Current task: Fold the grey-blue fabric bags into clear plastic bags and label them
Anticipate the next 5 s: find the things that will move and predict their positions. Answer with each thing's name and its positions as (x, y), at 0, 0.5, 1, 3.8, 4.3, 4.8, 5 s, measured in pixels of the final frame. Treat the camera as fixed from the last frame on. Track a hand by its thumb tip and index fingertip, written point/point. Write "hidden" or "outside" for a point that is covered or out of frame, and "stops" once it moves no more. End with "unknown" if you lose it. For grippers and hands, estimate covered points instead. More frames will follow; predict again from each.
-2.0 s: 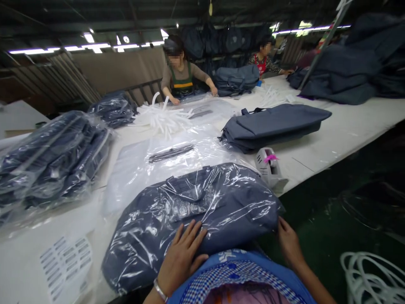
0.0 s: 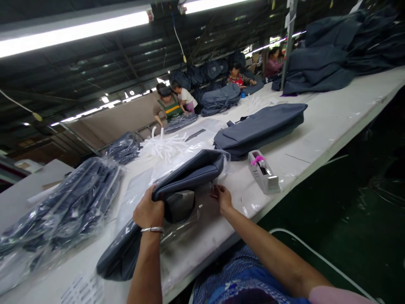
grey-blue fabric bag: (163, 203) (176, 209) (173, 211) (164, 203) (172, 197) (178, 192) (177, 189)
clear plastic bag: (166, 211) (174, 216) (174, 214) (167, 210) (170, 205) (179, 202) (182, 203)
left hand: (160, 193)/(154, 186) (178, 224)/(182, 206) (184, 224)/(191, 201) (236, 199)/(235, 177) (249, 177)/(247, 176) (230, 196)/(227, 178) (184, 230)/(177, 208)

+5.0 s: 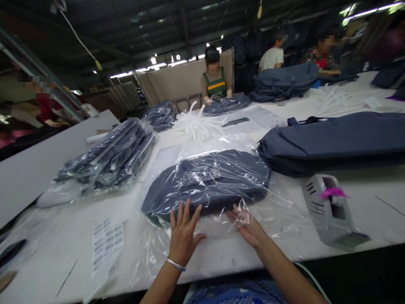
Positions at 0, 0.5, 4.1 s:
left hand: (202, 230)/(201, 206) (161, 237)/(146, 224) unknown
right hand: (235, 208)/(237, 207) (223, 204)/(227, 206) outside

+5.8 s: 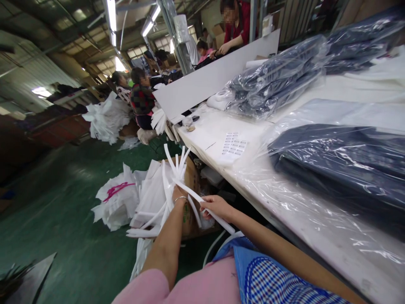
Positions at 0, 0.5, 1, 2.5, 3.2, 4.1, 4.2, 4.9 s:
grey-blue fabric bag: (351, 169) (351, 169) (351, 169) (351, 169) (351, 169) (380, 171) (382, 172) outside
clear plastic bag: (342, 186) (342, 186) (342, 186) (353, 195) (403, 210) (350, 190) (350, 190) (387, 206)
white foam strip: (206, 205) (238, 217) outside outside outside hidden hidden hidden
right hand: (199, 204)/(199, 207) (240, 222)/(230, 222) outside unknown

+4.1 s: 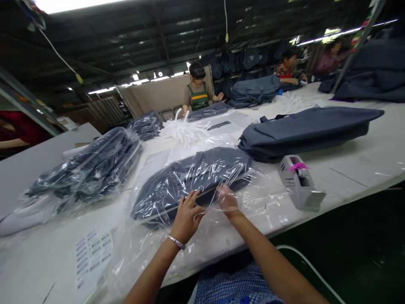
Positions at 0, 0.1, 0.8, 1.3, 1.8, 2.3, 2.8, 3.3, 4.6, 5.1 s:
clear plastic bag: (195, 198) (195, 199) (205, 195) (208, 193) (206, 194) (209, 192) (203, 197) (200, 199) (197, 200) (192, 195)
left hand: (202, 212)/(205, 214) (203, 215)/(206, 216) (215, 226)/(215, 223) (167, 208)/(167, 197) (184, 250)/(182, 242) (148, 277)/(154, 269) (207, 254)/(206, 240) (212, 239)/(215, 235) (212, 231)/(216, 228) (204, 204)/(207, 203)
right hand: (217, 192)/(212, 192) (219, 195)/(212, 190) (207, 190)/(204, 181) (220, 190)/(216, 177) (221, 191)/(218, 178) (220, 190)/(217, 178) (219, 191)/(217, 178) (219, 191)/(216, 178) (217, 197)/(214, 180) (218, 197)/(214, 181)

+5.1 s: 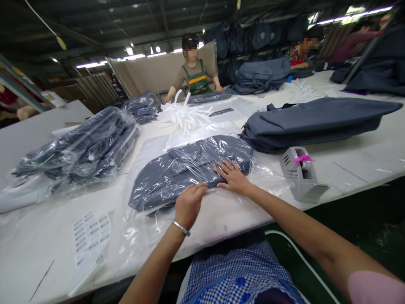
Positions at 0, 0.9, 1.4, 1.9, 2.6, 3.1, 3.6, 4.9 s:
clear plastic bag: (192, 182) (182, 174) stops
left hand: (205, 192)/(207, 191) (198, 172)/(197, 178) (198, 172)/(196, 177) (198, 172)/(196, 177) (197, 172)/(196, 177) (196, 171)/(195, 177) (197, 171)/(194, 179) (228, 173)/(230, 168)
right hand: (218, 185)/(214, 169) (257, 168)/(251, 167) (273, 158)/(270, 150) (258, 171)/(254, 173) (252, 157)/(252, 159) (246, 151)/(254, 153) (245, 145)/(249, 146) (234, 161)/(234, 152)

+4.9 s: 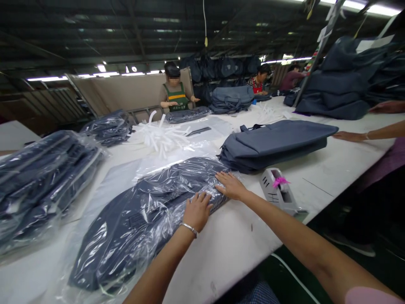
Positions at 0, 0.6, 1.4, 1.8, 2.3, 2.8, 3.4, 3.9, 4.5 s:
clear plastic bag: (152, 214) (151, 213) (153, 209) (156, 206) (159, 202) (155, 200) (149, 207) (155, 205) (153, 207)
piece of clear tape: hidden hidden hidden hidden hidden (296, 212) (225, 175) (223, 176) hidden
right hand: (216, 187)/(215, 176) (254, 178)/(251, 169) (316, 213)/(309, 213) (311, 222)/(309, 225) (303, 225)/(299, 228) (302, 222)/(298, 224) (226, 178)/(230, 176) (222, 175)/(224, 172) (216, 166)/(220, 162)

